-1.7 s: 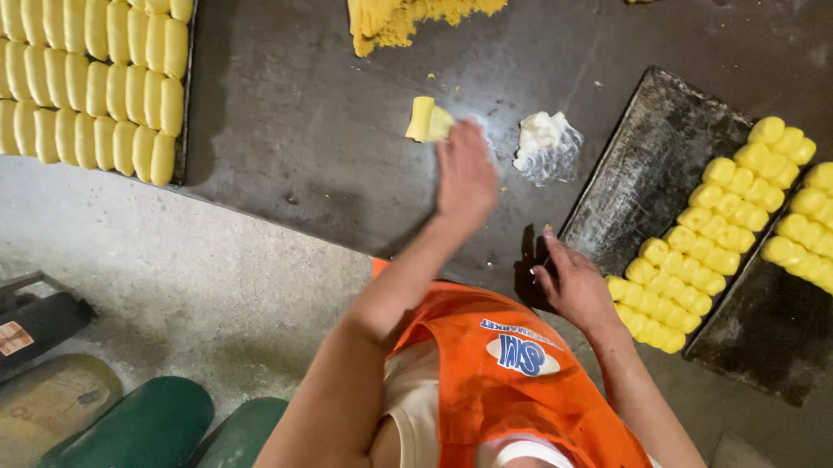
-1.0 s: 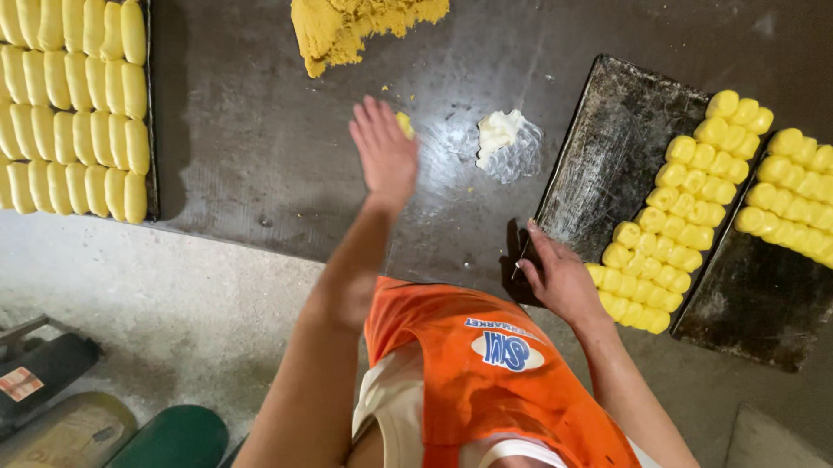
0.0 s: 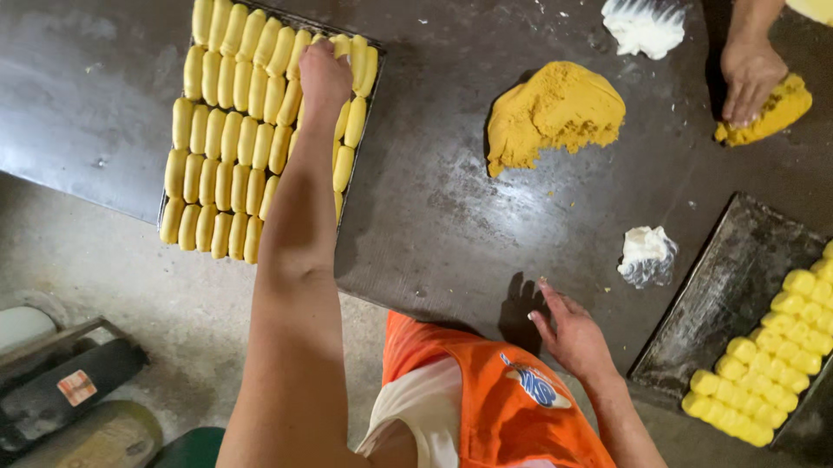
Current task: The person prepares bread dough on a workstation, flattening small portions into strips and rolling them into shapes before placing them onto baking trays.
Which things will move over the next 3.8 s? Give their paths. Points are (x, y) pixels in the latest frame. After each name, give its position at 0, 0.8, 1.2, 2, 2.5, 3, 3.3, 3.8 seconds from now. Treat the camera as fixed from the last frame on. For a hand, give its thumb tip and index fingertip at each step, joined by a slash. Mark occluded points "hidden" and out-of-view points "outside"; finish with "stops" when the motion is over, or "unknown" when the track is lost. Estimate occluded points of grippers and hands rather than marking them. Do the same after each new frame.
yellow dough portion: hidden hidden (767, 290) (522, 254) (500, 216) (518, 225) (517, 227) (494, 216)
left hand: (341, 51)/(328, 40) (740, 297)/(780, 272) (776, 298)/(797, 278) (545, 256)/(542, 247) (509, 216)/(506, 211) (509, 214)/(507, 208) (499, 216)/(497, 207) (439, 187)/(436, 182)
right hand: (536, 318)/(545, 282) (728, 377)/(781, 371) (770, 397)/(755, 402) (628, 283)/(653, 250) (528, 264)/(553, 231) (493, 268)/(534, 224) stops

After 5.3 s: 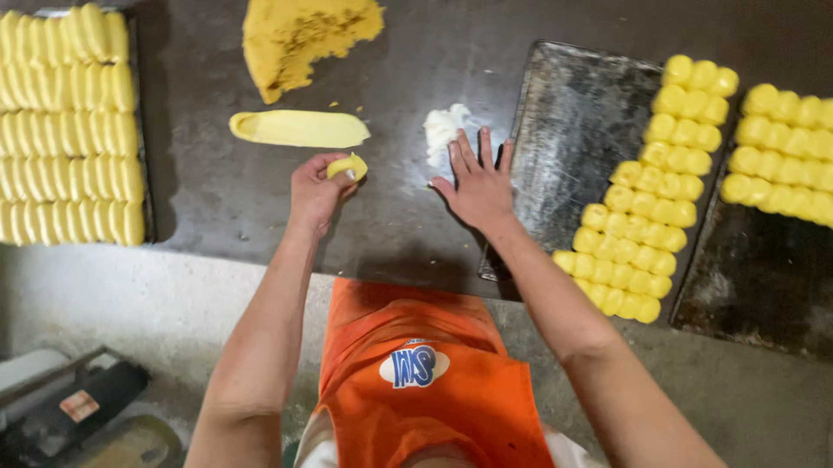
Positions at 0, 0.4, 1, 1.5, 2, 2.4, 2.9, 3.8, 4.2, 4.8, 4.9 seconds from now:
yellow dough portion: (346, 168) (331, 167) (320, 167) (311, 162) (309, 165) (296, 141) stops
yellow dough portion: hidden hidden hidden hidden hidden (548, 235) (463, 166) (328, 178) (325, 188) (293, 186) (290, 188)
left hand: (354, 170)/(351, 156) (324, 168)/(327, 161) (307, 164)/(308, 158) (272, 165)/(270, 156) (267, 151)/(261, 137) (502, 216)/(520, 188) (447, 177)/(452, 153) (341, 177)/(342, 173) (322, 185)/(320, 177) (254, 185)/(243, 180) (249, 185)/(238, 182)
right hand: (438, 182)/(459, 144) (390, 192)/(411, 157) (304, 222)/(321, 168) (290, 216)/(312, 155) (336, 219)/(359, 169) (582, 224)/(618, 204) (580, 209)/(617, 186) (320, 222)/(339, 179) (320, 233)/(348, 182) (255, 242)/(271, 182) (267, 242)/(280, 183)

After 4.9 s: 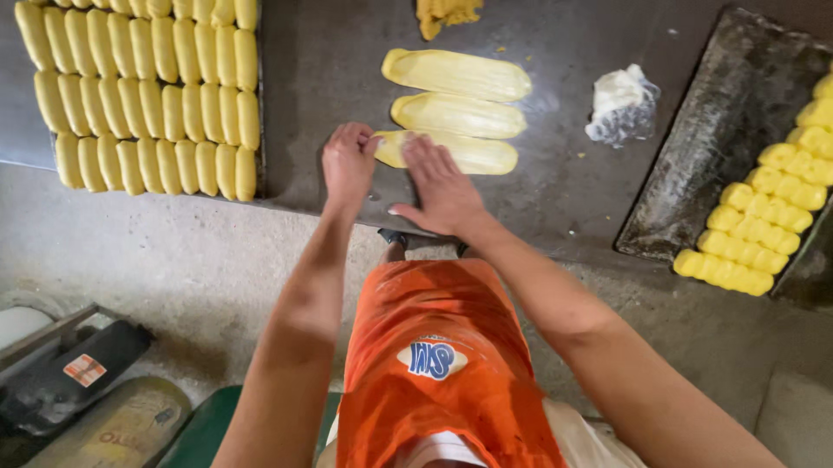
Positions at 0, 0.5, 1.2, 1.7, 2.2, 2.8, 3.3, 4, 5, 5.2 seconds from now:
yellow dough portion: (449, 152) (458, 124) stops
yellow dough portion: hidden hidden (551, 145) (460, 158) (476, 152) (491, 160) (439, 163) (452, 143) stops
yellow dough portion: hidden hidden hidden hidden hidden hidden hidden (703, 212) (724, 216) (685, 208)
left hand: (377, 138)/(366, 132) (593, 187)/(607, 161) (583, 158)/(576, 139) (472, 160)/(468, 151) (471, 157)/(461, 149) (454, 156)/(451, 144) (380, 149)/(379, 141) (707, 235)/(708, 229) (728, 225)/(730, 206) (679, 202)/(680, 189)
right hand: (399, 208)/(420, 142) (671, 209)/(702, 186) (640, 177)/(667, 146) (560, 145)/(580, 110) (457, 206)/(487, 160) (454, 209)/(492, 152) (477, 221)/(506, 169) (728, 242)/(751, 217) (743, 205)/(771, 178) (751, 220)/(774, 191)

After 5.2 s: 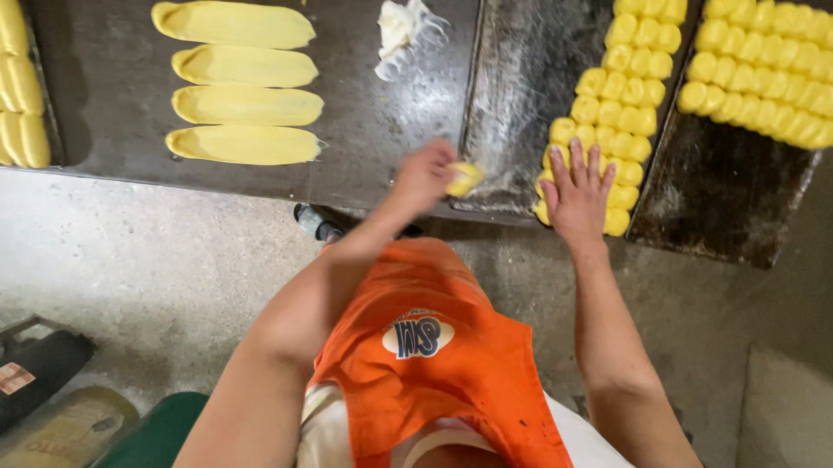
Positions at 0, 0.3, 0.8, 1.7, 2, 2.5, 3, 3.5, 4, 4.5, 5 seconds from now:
yellow dough portion: (462, 178) (227, 186) (173, 207) (126, 185) (92, 189) (42, 200) (47, 222) (23, 242) stops
pinch of golden filling: hidden hidden hidden hidden hidden hidden hidden (51, 32) outside outside outside
left hand: (448, 172)/(447, 159) (273, 173)/(269, 156) (240, 184)/(239, 169) (195, 169)/(198, 158) (162, 174)/(152, 153) (130, 177)/(99, 164) (118, 200)/(100, 188) (117, 219)/(102, 206) (110, 214)/(93, 201) (128, 143)/(79, 113) (108, 159)/(63, 141)
right hand: (539, 182)/(551, 147) (427, 127)/(444, 89) (310, 123)/(333, 85) (217, 234)/(226, 172) (201, 234)/(205, 170) (237, 230)/(235, 165) (202, 133)/(181, 87) (128, 28)/(118, 25) (115, 110)/(91, 73) (117, 118)/(86, 87) (101, 39)/(86, 26)

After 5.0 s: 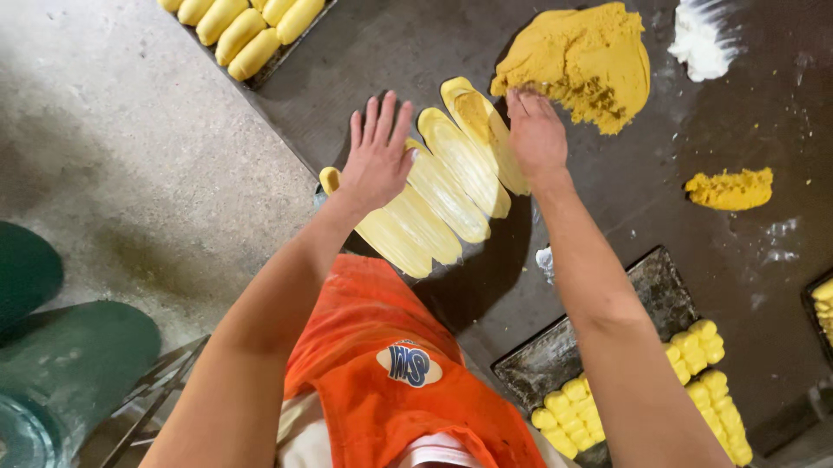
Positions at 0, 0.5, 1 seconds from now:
pinch of golden filling: (526, 91) (479, 155) (458, 140)
left hand: (414, 153)/(405, 106) (441, 153)/(455, 111) (375, 147)/(364, 99)
right hand: (514, 109)/(515, 89) (455, 193)/(472, 149) (495, 174)/(510, 137)

